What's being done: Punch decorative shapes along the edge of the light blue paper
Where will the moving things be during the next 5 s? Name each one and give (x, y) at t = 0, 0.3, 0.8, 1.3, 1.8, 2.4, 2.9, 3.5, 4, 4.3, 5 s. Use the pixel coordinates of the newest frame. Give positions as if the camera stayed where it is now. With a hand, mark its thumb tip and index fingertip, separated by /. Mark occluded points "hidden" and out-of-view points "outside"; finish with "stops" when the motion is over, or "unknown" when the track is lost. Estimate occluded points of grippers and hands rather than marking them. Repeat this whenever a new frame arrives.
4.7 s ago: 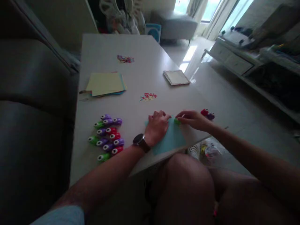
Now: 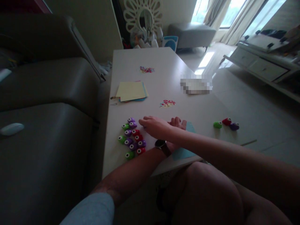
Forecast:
purple craft punch: hidden (168, 102) (203, 125) (199, 127) (199, 127) (198, 128) (197, 130) (196, 129) (195, 129) (194, 129) (198, 128)

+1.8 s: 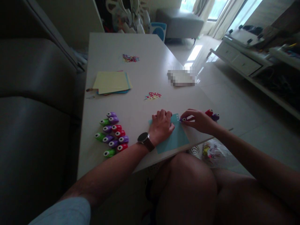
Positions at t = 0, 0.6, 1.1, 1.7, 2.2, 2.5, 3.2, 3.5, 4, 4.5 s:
purple craft punch: (183, 119) (182, 121) (181, 122) (180, 121) (180, 121) (179, 121) (183, 120) (193, 115) hidden hidden
left hand: (172, 124)/(170, 117) (171, 124)/(171, 117) (173, 124)/(174, 119) (173, 125)/(177, 118) (175, 126)/(178, 117) (174, 126)/(177, 117) (174, 125)/(176, 117) (173, 125)/(175, 117) (169, 122)/(169, 114) (167, 121)/(168, 116)
right hand: (182, 122)/(181, 121) (180, 123)/(179, 121) (181, 121)/(181, 121) (179, 121)/(180, 120) (176, 122)/(181, 119) (178, 121)/(180, 119) (182, 123)/(180, 118) (192, 117)/(192, 114) (189, 120)/(186, 118) (188, 119)/(184, 118)

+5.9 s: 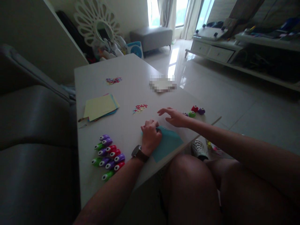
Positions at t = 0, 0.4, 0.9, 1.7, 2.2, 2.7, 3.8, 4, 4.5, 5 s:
red craft punch: (111, 149) (111, 149) (111, 149) (111, 149) (111, 149) (111, 149) (111, 149) (111, 149) (130, 130) (152, 107)
right hand: (168, 119)/(157, 114) (162, 114)/(152, 107) (159, 108)/(151, 103) (158, 110)/(151, 105) (158, 113)/(149, 110) (150, 114)/(141, 111) (115, 139)/(109, 143) (109, 145)/(103, 149) (117, 143)/(111, 148) (150, 111)/(151, 110)

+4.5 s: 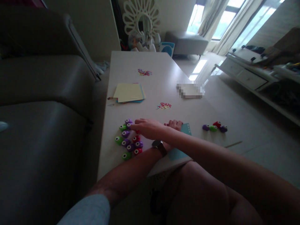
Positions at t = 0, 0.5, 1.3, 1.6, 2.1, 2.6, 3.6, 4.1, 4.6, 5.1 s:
red craft punch: (158, 123) (189, 109) (196, 131) (196, 131) (195, 132) (194, 134) (193, 134) (191, 133) stops
left hand: (181, 130)/(182, 126) (181, 130)/(182, 125) (181, 128)/(182, 125) (181, 129)/(182, 125) (182, 129)/(182, 125) (182, 130)/(184, 123) (185, 133)/(185, 128) (184, 133)/(184, 129) (185, 134)/(188, 130) (185, 133)/(191, 129)
right hand: (139, 130)/(133, 132) (184, 112)/(185, 111) (195, 134)/(195, 132) (194, 135)/(195, 133) (193, 135)/(195, 133) (194, 137)/(194, 134) (193, 133)/(193, 134) (192, 132)/(190, 132) (190, 133)/(191, 132) (189, 133)/(191, 129)

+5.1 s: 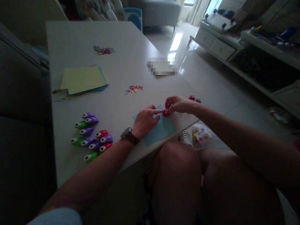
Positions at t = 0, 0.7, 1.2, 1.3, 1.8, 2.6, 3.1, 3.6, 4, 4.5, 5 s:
red craft punch: (166, 113) (167, 113) (171, 109) (171, 109) (179, 104) (177, 107) stops
left hand: (160, 115)/(165, 110) (161, 115)/(166, 113) (158, 115)/(164, 110) (158, 115)/(164, 110) (159, 115)/(163, 113) (159, 116)/(162, 115) stops
right hand: (164, 114)/(166, 109) (166, 114)/(167, 110) (169, 109)/(169, 107) (170, 111)/(168, 108) (178, 108)/(173, 107) (174, 108)/(165, 105) (170, 105)/(160, 99) (166, 101)/(158, 97) (160, 104)/(150, 99) (152, 89)/(145, 84) (173, 109)/(168, 108)

